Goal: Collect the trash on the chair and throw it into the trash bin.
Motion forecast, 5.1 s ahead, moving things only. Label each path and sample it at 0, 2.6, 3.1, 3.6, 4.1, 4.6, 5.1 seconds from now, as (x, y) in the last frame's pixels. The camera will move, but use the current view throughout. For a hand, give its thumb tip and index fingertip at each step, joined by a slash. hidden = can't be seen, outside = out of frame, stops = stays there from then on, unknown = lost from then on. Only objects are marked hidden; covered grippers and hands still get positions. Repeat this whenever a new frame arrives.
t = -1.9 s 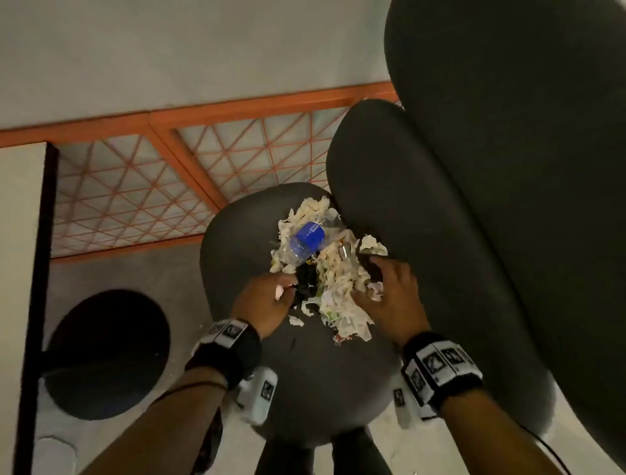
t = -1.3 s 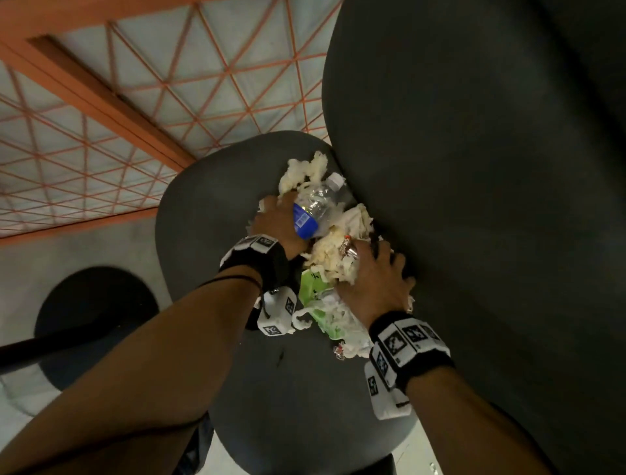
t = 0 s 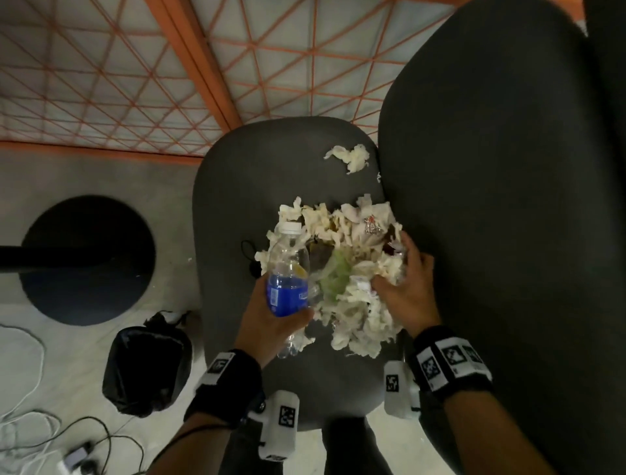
large wad of shredded white tissue: (366, 304) (119, 373) (128, 374) (137, 376) (145, 377) hidden hidden
left hand: (312, 314)/(292, 277) (137, 410)/(138, 401) unknown
right hand: (371, 280)/(398, 232) (108, 363)/(110, 335) unknown

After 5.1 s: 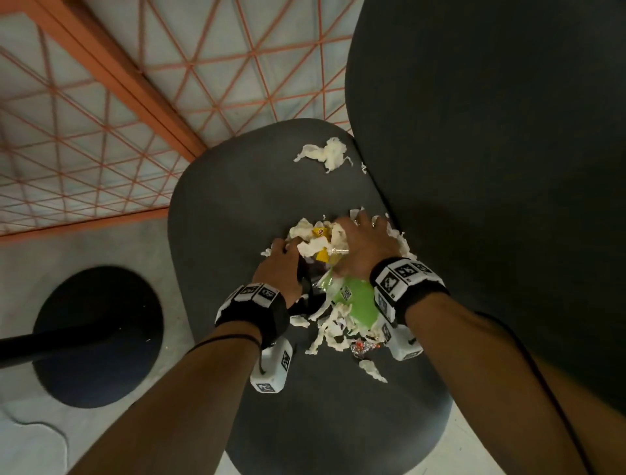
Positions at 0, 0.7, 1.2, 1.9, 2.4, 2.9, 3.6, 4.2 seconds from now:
bunch of tissue with yellow wrapper: (319, 241) (337, 259) (319, 200) (220, 267) outside (152, 441) (150, 453) (95, 462)
left hand: (296, 285)/(296, 242) (359, 279)/(343, 256) (324, 232)/(308, 195) (223, 301)/(211, 263) outside (170, 447)/(152, 434) (166, 458)/(164, 433) (239, 317)/(250, 298)
right hand: (335, 276)/(338, 223) (347, 276)/(343, 254) (324, 242)/(331, 202) (231, 309)/(215, 244) outside (161, 447)/(160, 417) (167, 465)/(155, 439) (302, 317)/(287, 294)

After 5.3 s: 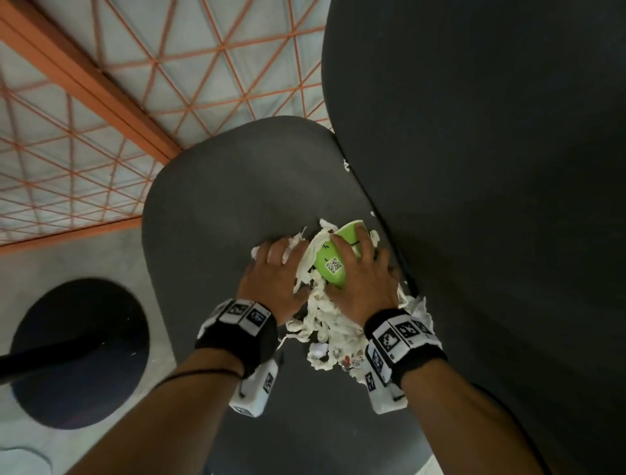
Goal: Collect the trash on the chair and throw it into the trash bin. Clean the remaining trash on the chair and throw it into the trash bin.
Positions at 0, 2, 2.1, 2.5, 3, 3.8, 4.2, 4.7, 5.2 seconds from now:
green paper cup: (338, 255) hidden outside outside (155, 461) (158, 442) stops
handful of crumpled white tissue: (298, 264) hidden outside outside (167, 433) (140, 470) stops
bunch of paper scraps and white sticks: (347, 343) (347, 343) (347, 343) (347, 343) (347, 343) (347, 343) (347, 343) (380, 321) (356, 313)

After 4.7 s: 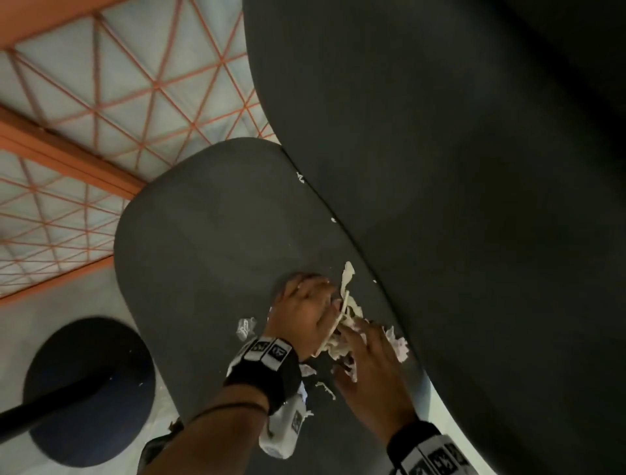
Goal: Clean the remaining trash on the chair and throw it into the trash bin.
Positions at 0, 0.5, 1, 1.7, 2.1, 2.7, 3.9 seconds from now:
bunch of paper scraps and white sticks: (344, 328) (323, 328) (334, 333) (344, 364) (341, 359) (321, 344) (320, 381)
left hand: (336, 304)/(337, 288) (308, 182)/(297, 169) (340, 227)/(339, 221) (346, 249)/(337, 232) (346, 233)/(348, 233) (286, 341)/(287, 302) (302, 458)/(311, 372)
right hand: (332, 362)/(337, 321) (335, 354)/(351, 301) (343, 353)/(349, 309) (350, 355)/(367, 317) (351, 360)/(375, 326) (320, 355)/(349, 284) (348, 445)/(332, 367)

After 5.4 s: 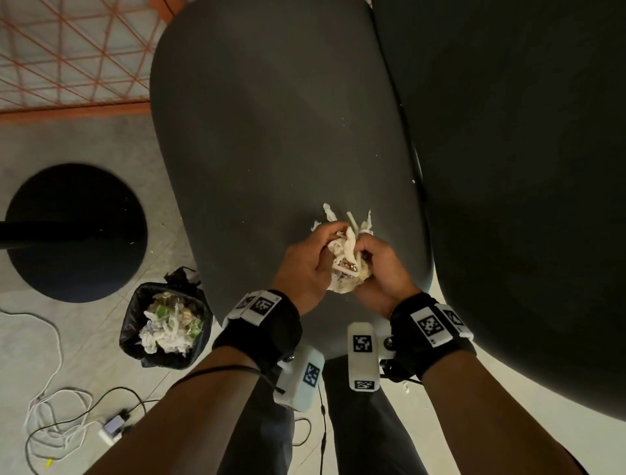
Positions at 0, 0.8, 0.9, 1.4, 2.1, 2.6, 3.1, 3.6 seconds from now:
bunch of paper scraps and white sticks: (345, 257) (357, 253) (355, 252) (359, 259) (396, 267) (375, 268) (375, 278) (378, 286)
left hand: (327, 250)/(346, 224) (324, 238)/(336, 222) (325, 239)/(337, 227) (351, 239)/(353, 241) (368, 219)/(373, 212) (355, 268)/(363, 266) (328, 280)/(334, 241) (316, 280)/(318, 260)
right hand: (350, 248)/(330, 243) (352, 248)/(358, 239) (345, 248)/(351, 244) (353, 231)/(338, 237) (383, 258)/(389, 243) (360, 252)/(363, 247) (360, 268)/(373, 254) (365, 284)/(372, 271)

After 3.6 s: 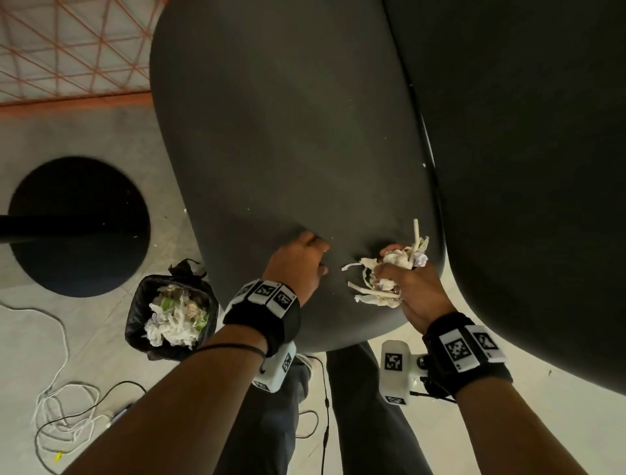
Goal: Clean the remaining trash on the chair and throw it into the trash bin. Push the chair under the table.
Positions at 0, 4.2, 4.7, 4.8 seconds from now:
bunch of paper scraps and white sticks: (389, 272) (180, 319) stops

